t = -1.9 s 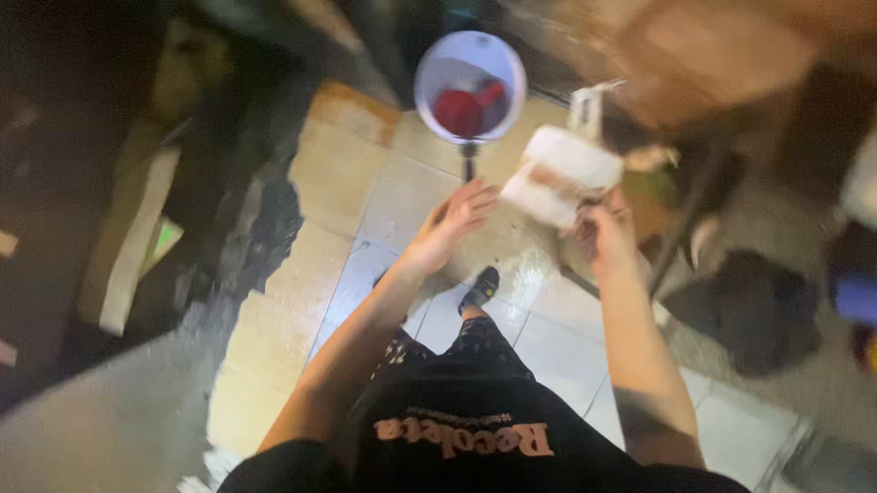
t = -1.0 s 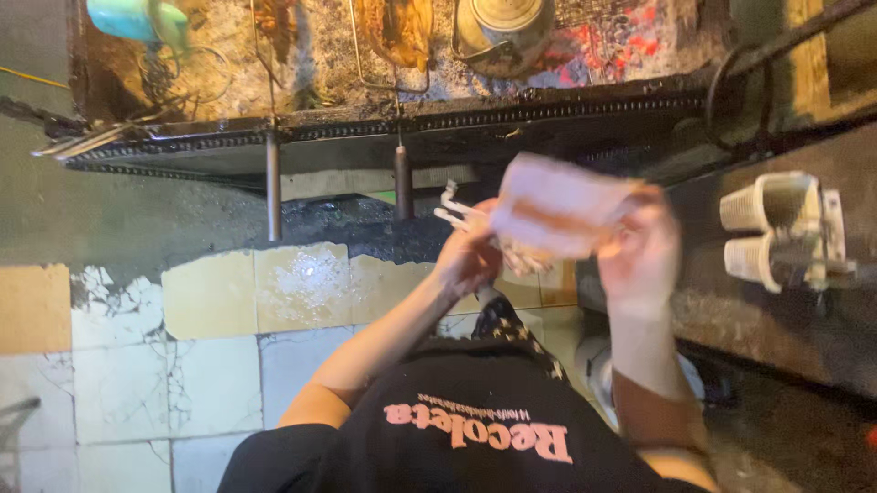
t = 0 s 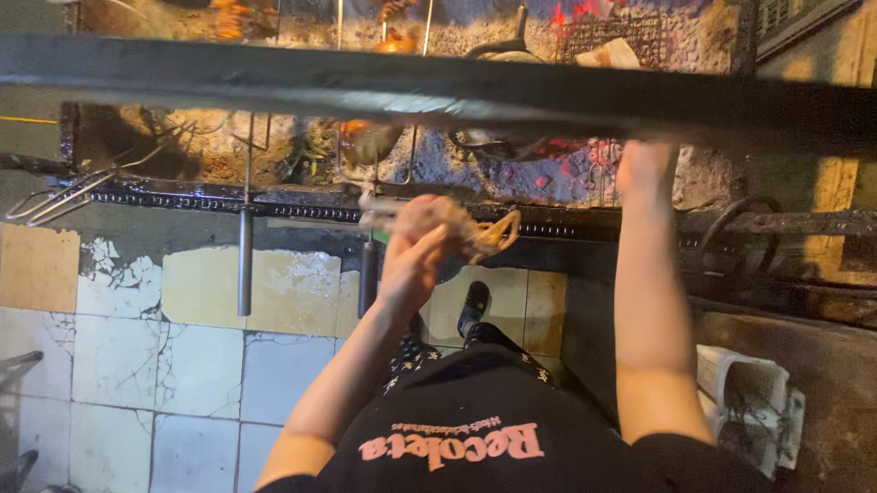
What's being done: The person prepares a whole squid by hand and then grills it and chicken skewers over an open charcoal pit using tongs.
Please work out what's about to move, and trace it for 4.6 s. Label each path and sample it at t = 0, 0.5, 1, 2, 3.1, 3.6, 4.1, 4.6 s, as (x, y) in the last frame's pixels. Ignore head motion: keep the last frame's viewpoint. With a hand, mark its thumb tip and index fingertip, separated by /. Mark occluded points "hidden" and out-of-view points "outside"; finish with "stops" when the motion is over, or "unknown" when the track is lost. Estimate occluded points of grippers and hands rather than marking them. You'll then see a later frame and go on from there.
squid tentacles: (445, 227) (558, 287) (564, 342) (587, 410) (601, 382) (601, 407) (594, 392) (585, 377)
left hand: (441, 231)/(431, 196) (540, 288)/(556, 262) (549, 353)/(565, 339) (556, 404)/(575, 422) (588, 380)/(593, 380) (573, 413)/(576, 406) (567, 395)/(579, 380) (574, 398)/(587, 377)
right hand: (641, 90)/(640, 72) (576, 322)/(579, 304) (537, 414)/(551, 405) (622, 424)/(606, 415) (607, 403)/(603, 385) (588, 433)/(600, 434) (584, 427)/(594, 423) (590, 401)/(602, 397)

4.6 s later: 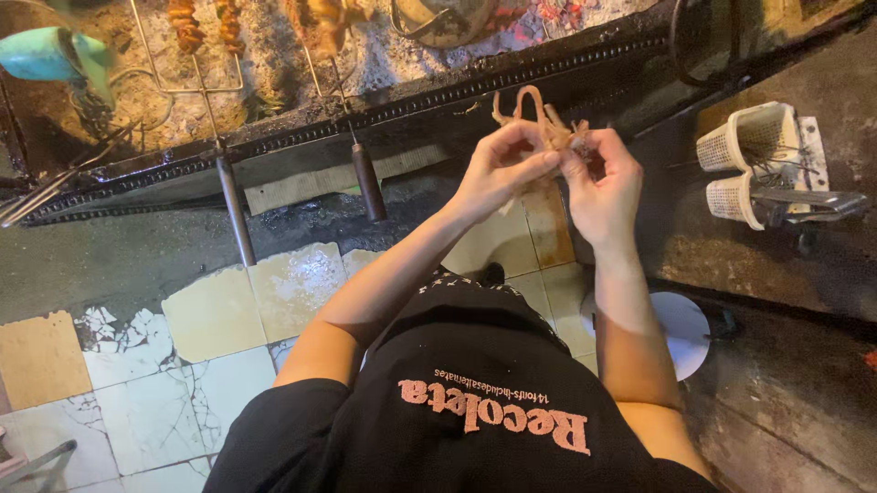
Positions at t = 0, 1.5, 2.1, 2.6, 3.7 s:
squid tentacles: (548, 134) (601, 135) (716, 157) (613, 237) (573, 304)
left hand: (547, 161)/(552, 142) (612, 134)/(625, 125) (727, 128)/(722, 144) (638, 228)/(645, 227) (579, 308)/(582, 297)
right hand: (558, 148)/(569, 145) (645, 149)/(661, 147) (760, 236)/(772, 244) (671, 314)/(704, 299) (592, 291)/(587, 289)

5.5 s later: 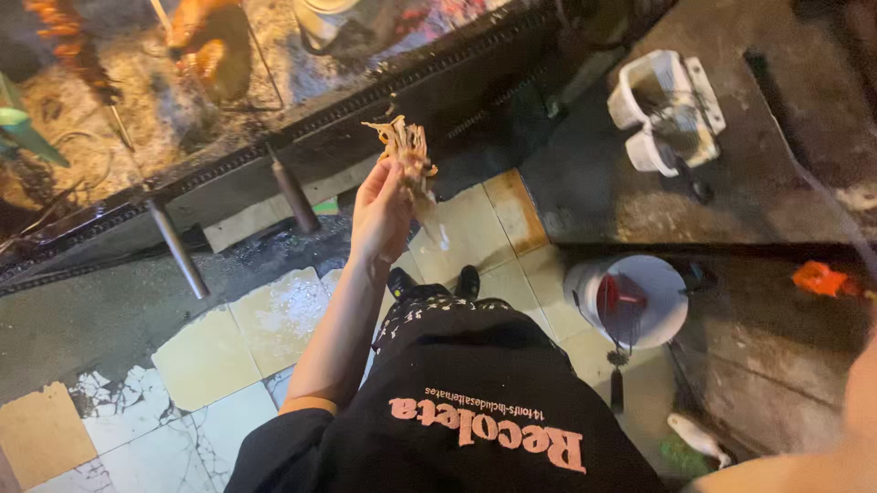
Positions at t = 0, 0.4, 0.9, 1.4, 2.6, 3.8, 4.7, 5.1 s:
squid tentacles: (410, 162) (330, 159) (256, 159) (255, 134) (261, 134) (292, 123) (314, 124) (297, 126)
metal tongs: (809, 171) (544, 54) outside outside outside (523, 33) (482, 66) (485, 37)
left hand: (400, 167)/(414, 164) (345, 187)/(336, 157) (278, 183)/(261, 159) (271, 162)/(254, 141) (280, 157)/(268, 135) (306, 157)/(295, 126) (327, 154)/(319, 126) (313, 156)/(302, 128)
right hand: (812, 278)/(838, 277) (572, 124)/(586, 66) outside (492, 3)/outside (481, 21)/(487, 4) (542, 38)/(554, 39) (491, 63)/(503, 69) (510, 34)/(537, 34)

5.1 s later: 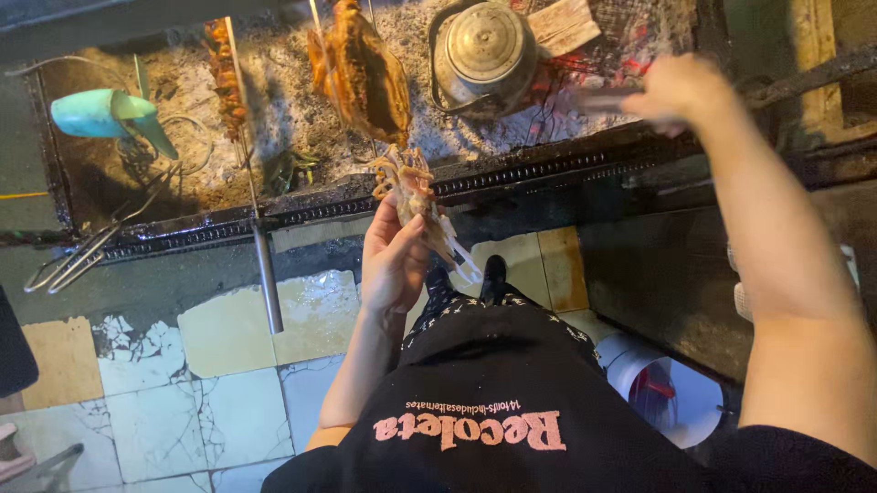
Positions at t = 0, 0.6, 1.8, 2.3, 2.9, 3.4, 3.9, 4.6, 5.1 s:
flat white squid body: (562, 26) (562, 26) (574, 67) (575, 77) stops
squid tentacles: (417, 197) (420, 197) (435, 186) (559, 83) (614, 44) stops
metal tongs: (606, 100) (622, 91) (590, 96) (700, 86) (703, 174) (668, 141) (621, 202) (620, 153) (610, 118)
wire grill mesh: (582, 36) (602, 42) (610, 59) (598, 78) stops
left hand: (418, 220)/(413, 185) (419, 220)/(415, 184) (435, 212)/(431, 179) (556, 91)/(553, 87) (594, 19)/(580, 14) (411, 231)/(411, 224) (368, 247)/(371, 244) (357, 274)/(361, 268) (332, 289)/(333, 284)
right hand: (634, 106)/(663, 114) (642, 113)/(653, 102) (606, 118)/(620, 109) (696, 156)/(722, 128) (695, 254)/(730, 228) (666, 191)/(695, 175) (621, 256)/(635, 244) (649, 192)/(662, 170) (645, 133)/(646, 123)

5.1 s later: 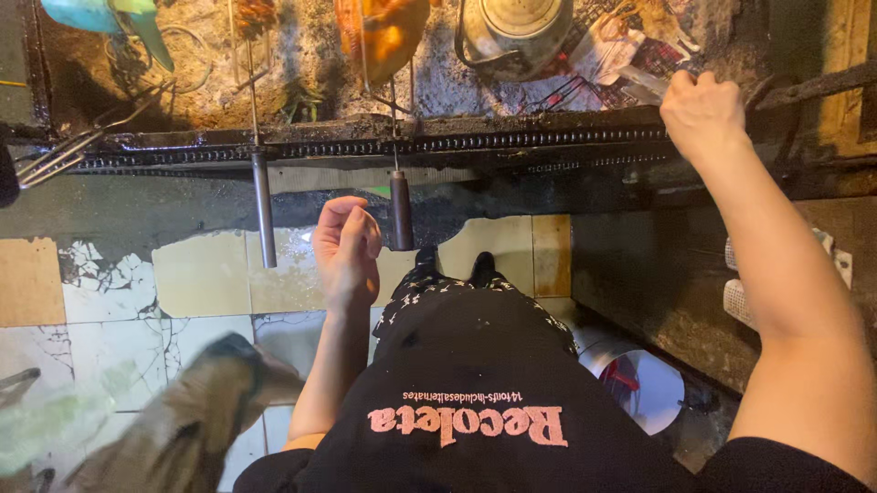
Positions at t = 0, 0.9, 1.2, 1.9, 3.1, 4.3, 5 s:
flat white squid body: (607, 52) (614, 45) (629, 25) (623, 47) stops
metal tongs: (650, 86) (677, 89) (692, 74) (679, 38) (670, 109) (631, 145) (653, 119)
left hand: (358, 211)/(360, 205) (374, 201)/(378, 194) (380, 198)/(382, 193) (381, 203)/(383, 198) (415, 189)/(420, 182) (574, 202)/(560, 164) (558, 206)/(553, 175)
right hand: (683, 105)/(685, 96) (702, 122)/(721, 118) (730, 110)/(732, 107) (690, 67)/(707, 67) (671, 172)/(672, 188) (611, 193)/(636, 194) (623, 181)/(650, 182)

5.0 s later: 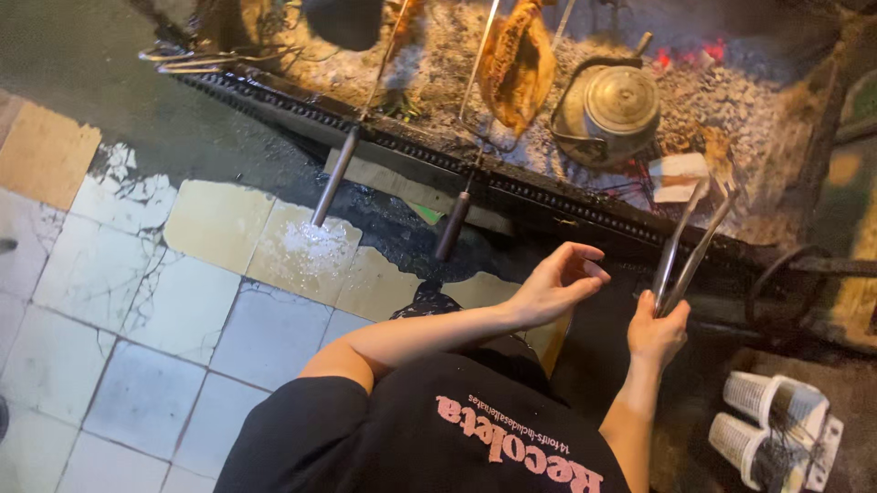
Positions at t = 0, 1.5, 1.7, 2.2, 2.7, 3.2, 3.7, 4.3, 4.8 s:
metal tongs: (689, 249) (680, 269) (687, 272) (731, 210) (708, 214) (704, 214) (716, 209) (733, 224) (691, 214)
left hand: (595, 284)/(600, 257) (597, 292)/(602, 291) (597, 291)/(602, 290) (577, 270)/(583, 269) (565, 260)/(570, 258) (565, 259)/(571, 259) (565, 260)/(571, 259) (569, 266)/(574, 266) (568, 269)/(573, 268)
right hand: (647, 291)/(668, 301) (652, 300)/(684, 303) (655, 304)/(685, 307) (764, 245)/(773, 238) (735, 246)/(739, 230) (728, 247)/(735, 232) (742, 247)/(750, 242) (740, 258)/(749, 263) (698, 240)/(713, 237)

